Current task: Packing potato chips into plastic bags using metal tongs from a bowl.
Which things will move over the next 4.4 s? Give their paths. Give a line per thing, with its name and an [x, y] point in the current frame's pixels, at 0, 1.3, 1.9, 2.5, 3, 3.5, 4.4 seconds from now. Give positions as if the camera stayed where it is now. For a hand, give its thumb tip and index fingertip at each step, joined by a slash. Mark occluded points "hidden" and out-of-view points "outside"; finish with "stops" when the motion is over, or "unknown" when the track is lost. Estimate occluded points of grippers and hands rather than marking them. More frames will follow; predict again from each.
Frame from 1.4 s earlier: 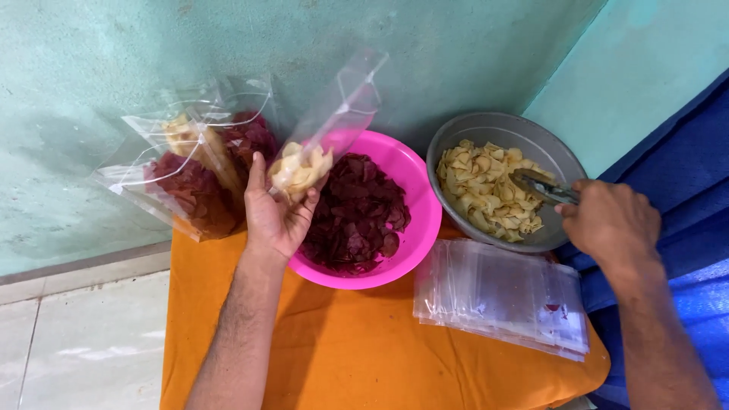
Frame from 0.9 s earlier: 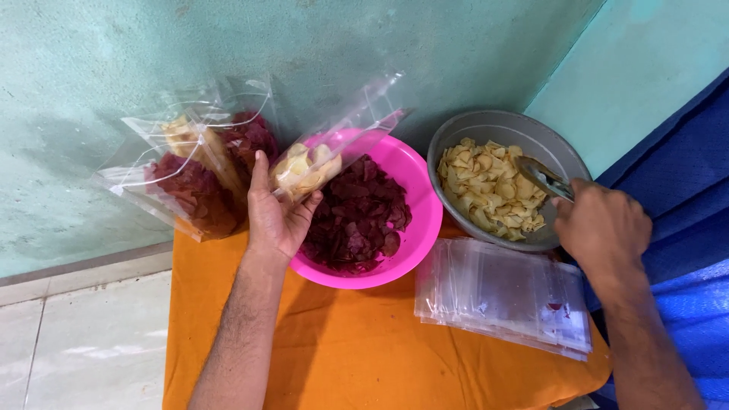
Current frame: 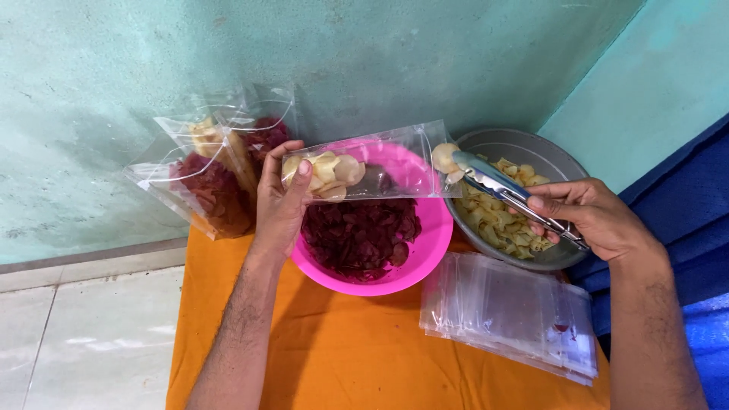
clear plastic bag of yellow chips: [367, 166] [365, 187] [353, 164] [354, 164] [353, 164] [362, 176] [358, 174]
metal tongs: [518, 198] [431, 194] [505, 166] [553, 192] [541, 181] [462, 192] [443, 180]
small bunch of yellow potato chips: [447, 161] [355, 180] [347, 171] [347, 173] [347, 171] [355, 180] hidden
round yellow potato chip: hidden hidden hidden hidden [480, 151] [391, 174] [348, 187]
left hand: [307, 164]/[301, 147] [308, 167]/[307, 149] [288, 156]/[291, 150] [290, 156]/[290, 152] [291, 156]/[291, 150] [297, 161]/[301, 151] [287, 158]/[293, 152]
right hand: [530, 207]/[514, 197] [442, 209]/[438, 187] [508, 184]/[511, 161] [550, 205]/[561, 186] [544, 190]/[555, 176] [479, 211]/[470, 189] [459, 207]/[452, 174]

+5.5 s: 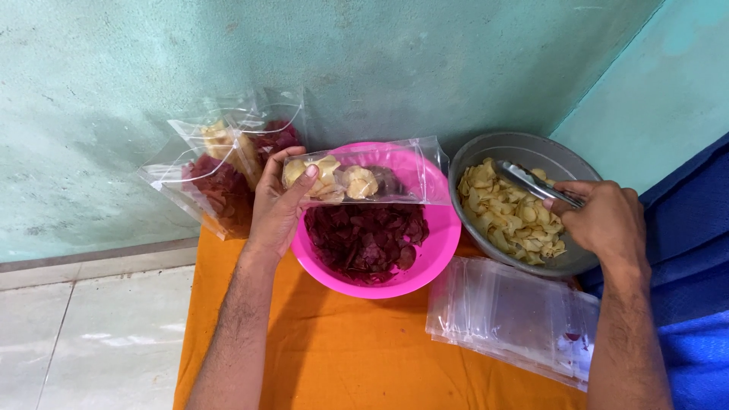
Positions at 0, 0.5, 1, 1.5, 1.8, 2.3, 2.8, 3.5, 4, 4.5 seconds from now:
metal tongs: [550, 194] [552, 205] [550, 199] [555, 199] [531, 195] [475, 195] [440, 193] [524, 180] [552, 205] [553, 200]
yellow potato chip: hidden hidden hidden hidden [461, 161] [398, 175] [361, 184] hidden hidden hidden
right hand: [547, 200]/[556, 184] [549, 209]/[561, 185] [541, 218]/[541, 186] [556, 211]/[563, 187] [539, 212]/[547, 188] [489, 218]/[494, 182] [453, 206]/[454, 173] [510, 206]/[533, 162] [549, 217]/[561, 195] [552, 211]/[558, 189]

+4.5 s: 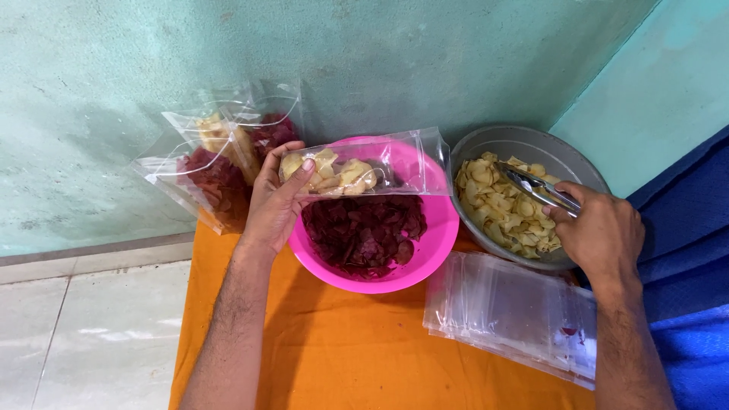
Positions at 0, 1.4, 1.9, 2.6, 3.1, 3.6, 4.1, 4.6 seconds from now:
clear plastic bag of yellow chips: [364, 166] [365, 168] [374, 187] [369, 173] stops
metal tongs: [551, 196] [516, 189] [456, 194] [510, 179] [587, 214] [558, 220] [582, 222] [577, 220]
yellow potato chip: hidden [434, 157] [363, 178] hidden hidden hidden hidden hidden
right hand: [550, 207]/[557, 185] [545, 191]/[537, 189] [462, 197]/[460, 196] [510, 193]/[532, 178] [582, 231]/[603, 205] [548, 226]/[559, 220] [580, 235]/[590, 214] [576, 235]/[587, 210]

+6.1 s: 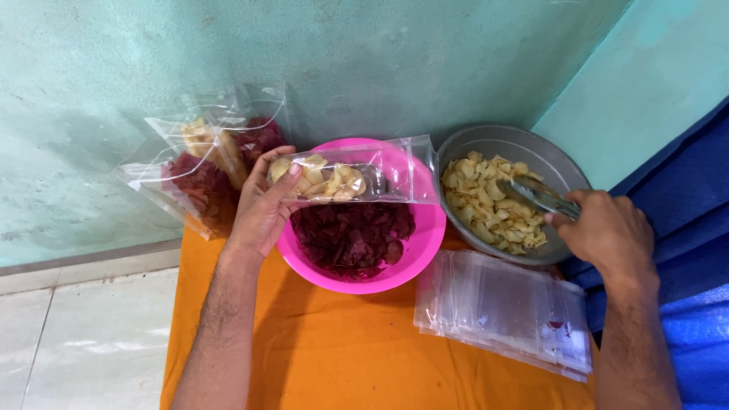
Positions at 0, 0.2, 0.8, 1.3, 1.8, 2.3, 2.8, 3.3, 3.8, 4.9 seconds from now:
clear plastic bag of yellow chips: [352, 173] [352, 173] [352, 173] [351, 171] [353, 172] [362, 189] [359, 186] stops
metal tongs: [556, 205] [556, 209] [543, 205] [531, 190] [506, 189] [437, 196] [433, 192] [457, 188] [432, 198] [449, 198]
pale oval potato chip: hidden hidden hidden [465, 148] [419, 160] [346, 180] [354, 178] [366, 170] [352, 179] [368, 166]
right hand: [549, 216]/[563, 200] [551, 220]/[560, 201] [541, 226]/[544, 187] [543, 203]/[546, 182] [510, 200]/[521, 188] [446, 207]/[444, 192] [442, 205]/[446, 189] [464, 200]/[467, 191] [444, 206]/[446, 213] [453, 211]/[460, 213]

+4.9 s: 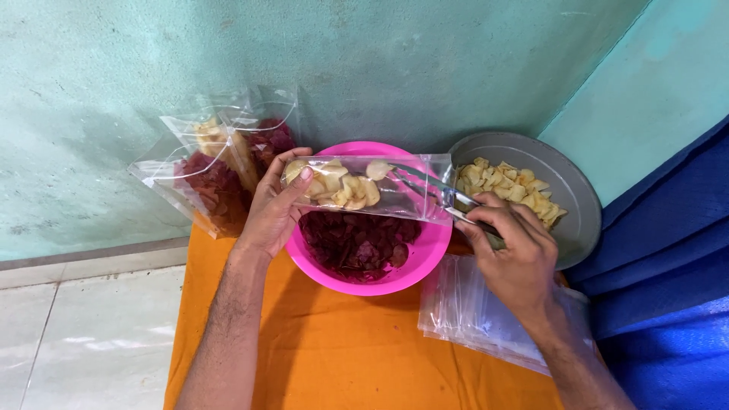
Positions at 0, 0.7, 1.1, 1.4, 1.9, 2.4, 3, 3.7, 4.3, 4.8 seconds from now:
metal tongs: [458, 203] [450, 206] [483, 203] [541, 193] [532, 207] [531, 212] [526, 194] [499, 215] [440, 199] [477, 202]
pale oval potato chip: [378, 170] [367, 191] hidden hidden hidden hidden hidden hidden hidden hidden
large pale potato chip: hidden hidden hidden hidden hidden hidden [469, 158] [434, 176] [374, 178] hidden
right hand: [461, 215]/[468, 218] [453, 220]/[457, 210] [485, 233]/[495, 203] [545, 218]/[568, 166] [530, 225]/[540, 196] [524, 227]/[542, 199] [532, 211]/[539, 198] [507, 231]/[498, 212] [449, 220]/[445, 193] [486, 228]/[490, 182]

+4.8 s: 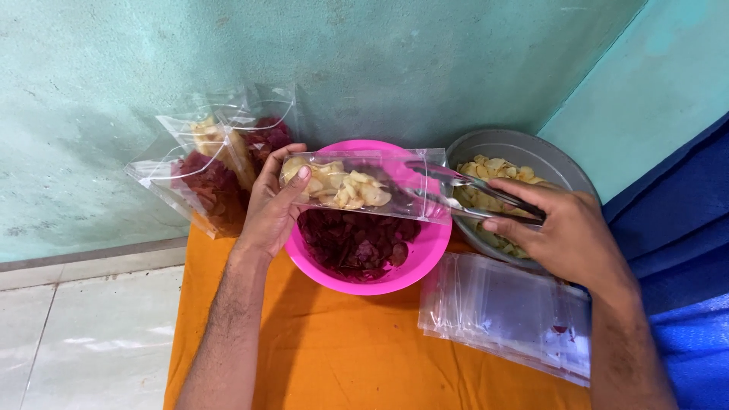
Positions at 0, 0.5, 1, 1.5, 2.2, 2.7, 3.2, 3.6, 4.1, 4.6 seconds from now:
clear plastic bag of yellow chips: [364, 183] [366, 188] [367, 192] [356, 167] [357, 168] [357, 168] [358, 168] [356, 167] [354, 162] [367, 186]
metal tongs: [476, 199] [455, 204] [440, 200] [514, 182] [533, 209] [548, 211] [544, 194] [532, 196] [508, 203] [471, 204]
yellow potato chip: hidden hidden hidden hidden hidden hidden [493, 149] [455, 153] [424, 164] [384, 175]
left hand: [309, 172]/[304, 151] [312, 173]/[307, 151] [310, 172]/[306, 147] [302, 167]/[293, 147] [302, 166]/[295, 148] [303, 166]/[295, 147] [302, 165]/[294, 148] [303, 165]/[295, 147] [297, 162]/[291, 145] [308, 169]/[305, 145]
right hand: [485, 226]/[489, 179] [468, 225]/[467, 190] [450, 214]/[449, 190] [497, 210]/[518, 163] [530, 225]/[538, 199] [547, 230]/[558, 201] [548, 213]/[554, 191] [547, 214]/[553, 194] [521, 222]/[530, 199] [484, 216]/[483, 203]

